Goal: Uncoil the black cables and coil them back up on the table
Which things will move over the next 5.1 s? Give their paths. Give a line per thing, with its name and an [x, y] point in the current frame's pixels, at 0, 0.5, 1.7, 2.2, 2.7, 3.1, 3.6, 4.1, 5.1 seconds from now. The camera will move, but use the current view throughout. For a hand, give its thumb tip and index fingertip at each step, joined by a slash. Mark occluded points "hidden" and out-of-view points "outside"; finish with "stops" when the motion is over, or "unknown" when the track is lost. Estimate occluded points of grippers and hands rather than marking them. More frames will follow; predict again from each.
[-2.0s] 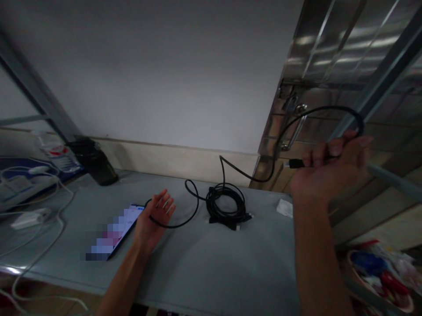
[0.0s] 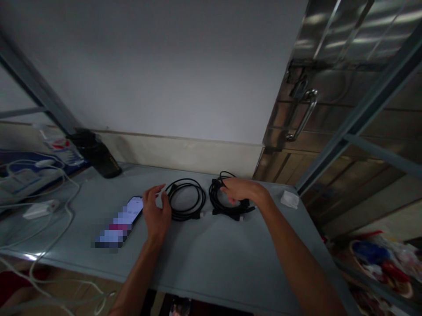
black cable: [229, 190] [231, 164] [200, 179] [196, 174] [199, 168] [221, 160] [230, 158] [228, 156] [234, 151]
left hand: [166, 193]/[166, 186] [180, 195]/[177, 188] [188, 204]/[192, 193] [165, 189]/[171, 181] [154, 186]/[165, 185] [155, 186]/[165, 183] [157, 186]/[164, 201] [163, 186]/[163, 203] [153, 190]/[147, 203]
right hand: [223, 193]/[231, 202] [247, 133]/[244, 145] [204, 156]/[206, 168] [216, 157]/[214, 168] [288, 114]/[270, 130] outside/[396, 125] outside outside/[391, 125] outside/[391, 121]

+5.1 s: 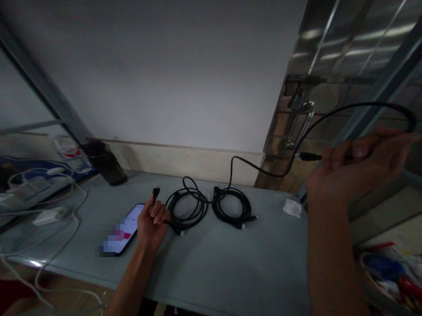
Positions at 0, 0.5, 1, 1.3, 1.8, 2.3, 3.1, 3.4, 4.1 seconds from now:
black cable: [235, 161] [231, 165] [187, 198] [189, 203] [189, 209] [187, 206] [184, 206] stops
black cable: [232, 205] [232, 205] [232, 205] [232, 205] [232, 205] [232, 205] [239, 210] [238, 207] [270, 181]
left hand: [157, 198]/[151, 211] [158, 201]/[149, 209] [166, 195]/[169, 198] [173, 202]/[172, 195] [173, 205]/[171, 194] [172, 201]/[170, 193] [165, 201]/[167, 195] [166, 201]/[168, 195] [182, 215]/[184, 208]
right hand: [410, 139]/[378, 136] [415, 136]/[371, 137] [172, 221]/[172, 215] [176, 231]/[177, 223] [174, 245]/[181, 232] [185, 233]/[186, 213] [239, 229]/[239, 225] [237, 217]/[239, 218] [283, 185]/[271, 191]

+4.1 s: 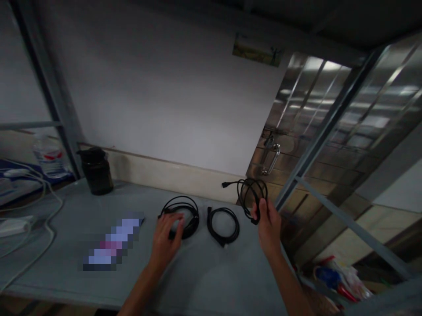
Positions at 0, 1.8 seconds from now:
black cable: [253, 198] [206, 278]
left hand: [185, 223]/[185, 217] [142, 260]/[154, 250]
right hand: [262, 200]/[253, 205] [285, 256]/[266, 259]

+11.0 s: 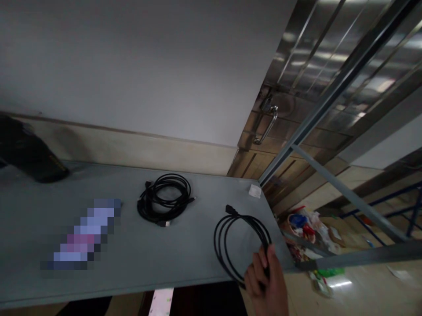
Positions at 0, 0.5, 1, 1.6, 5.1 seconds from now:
black cable: [242, 248] [233, 233] [232, 233] [233, 233] [165, 264]
right hand: [267, 247]/[258, 268] [218, 245]/[221, 249] [214, 246]/[221, 252] [215, 246]/[221, 252] [155, 311]/[141, 296]

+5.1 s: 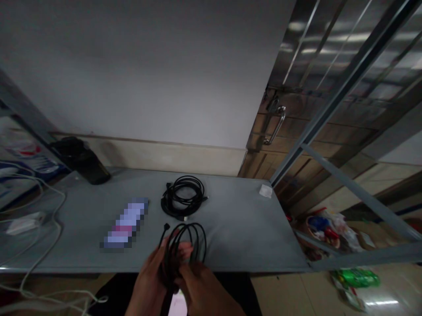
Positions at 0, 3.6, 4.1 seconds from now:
black cable: hidden [188, 197] [221, 215]
black cable: hidden [188, 195] [221, 214]
black cable: [184, 196] [187, 195] [220, 214]
black cable: [185, 249] [187, 194] [220, 213]

